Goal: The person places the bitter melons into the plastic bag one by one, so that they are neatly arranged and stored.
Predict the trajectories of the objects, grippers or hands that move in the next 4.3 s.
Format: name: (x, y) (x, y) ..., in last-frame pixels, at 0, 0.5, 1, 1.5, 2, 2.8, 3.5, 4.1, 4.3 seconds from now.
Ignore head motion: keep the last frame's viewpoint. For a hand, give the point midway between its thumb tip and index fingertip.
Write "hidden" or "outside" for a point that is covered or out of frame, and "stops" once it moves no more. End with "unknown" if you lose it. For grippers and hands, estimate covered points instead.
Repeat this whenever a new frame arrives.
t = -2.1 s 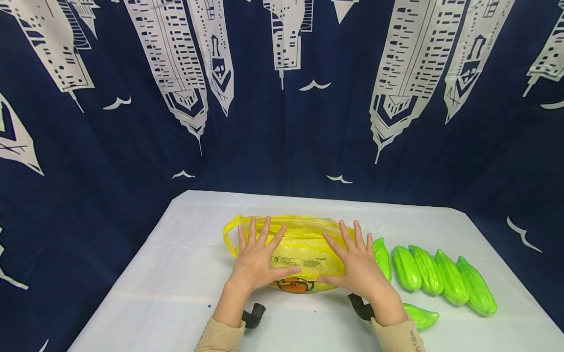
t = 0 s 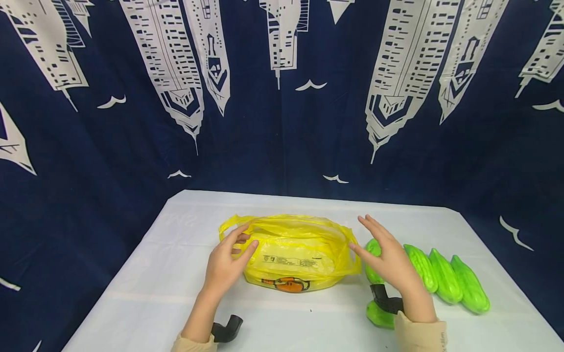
left hand: (260, 233) (249, 247) (242, 254) (240, 255) (241, 254) (241, 257) stops
right hand: (360, 231) (380, 227) (405, 227) (437, 232) (461, 243) (478, 251) (485, 259) (482, 266) (479, 268)

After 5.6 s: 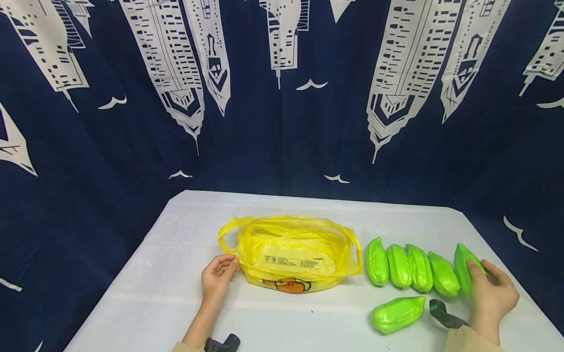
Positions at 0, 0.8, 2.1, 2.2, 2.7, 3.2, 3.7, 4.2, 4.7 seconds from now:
green bitter melon: (470, 273) (465, 260) (427, 238) (425, 237) (413, 234) (395, 231) (376, 231) (359, 234) (343, 234)
right hand: (484, 259) (479, 249) (442, 227) (441, 227) (428, 224) (409, 220) (388, 222) (370, 223) (353, 222)

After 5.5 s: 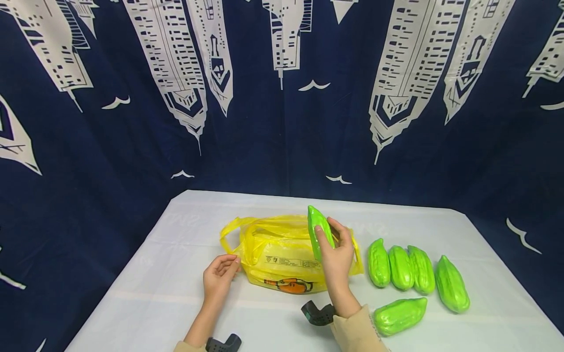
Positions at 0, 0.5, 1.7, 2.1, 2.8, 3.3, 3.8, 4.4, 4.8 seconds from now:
green bitter melon: (320, 235) (305, 236) (274, 237) (268, 241) (264, 245) stops
right hand: (329, 223) (314, 224) (286, 226) (280, 229) (276, 236) (273, 237) (273, 238) (282, 238) (290, 234)

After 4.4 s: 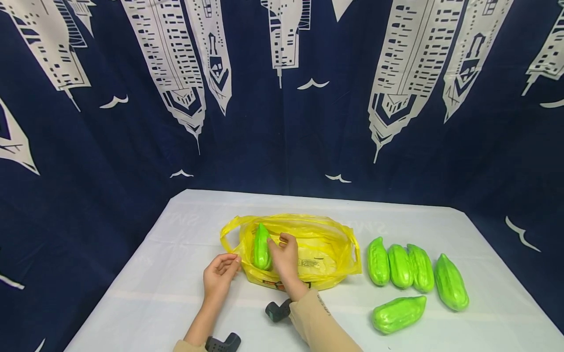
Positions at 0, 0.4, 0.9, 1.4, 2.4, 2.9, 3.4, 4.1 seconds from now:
right hand: (281, 237) (289, 233) (305, 230) (327, 228) (369, 222) (390, 221) (412, 229) (431, 234)

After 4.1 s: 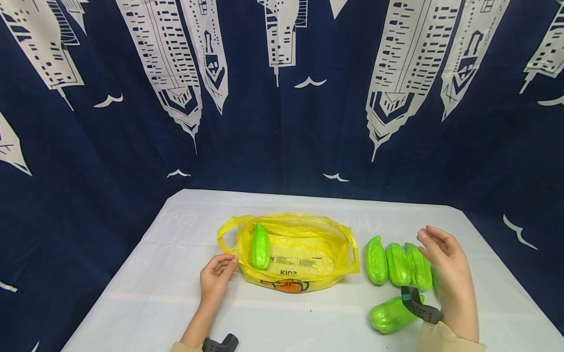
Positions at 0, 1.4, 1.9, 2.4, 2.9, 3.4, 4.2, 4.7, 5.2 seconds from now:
green bitter melon: (449, 282) (449, 282) (449, 282) (449, 282) (449, 282) (449, 282) (448, 281) (447, 276) (446, 264)
right hand: (429, 233) (474, 251) (481, 256) (482, 260) (479, 265) (465, 266) (457, 265) (459, 260) (459, 251)

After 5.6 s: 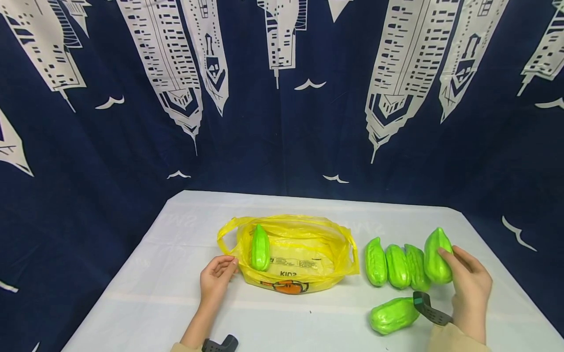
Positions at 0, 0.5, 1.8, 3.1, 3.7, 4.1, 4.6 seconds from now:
green bitter melon: (438, 256) (423, 245) (374, 229) (327, 232) (310, 236) (305, 240) (294, 244)
right hand: (454, 248) (438, 236) (389, 222) (340, 226) (322, 229) (315, 232) (305, 235)

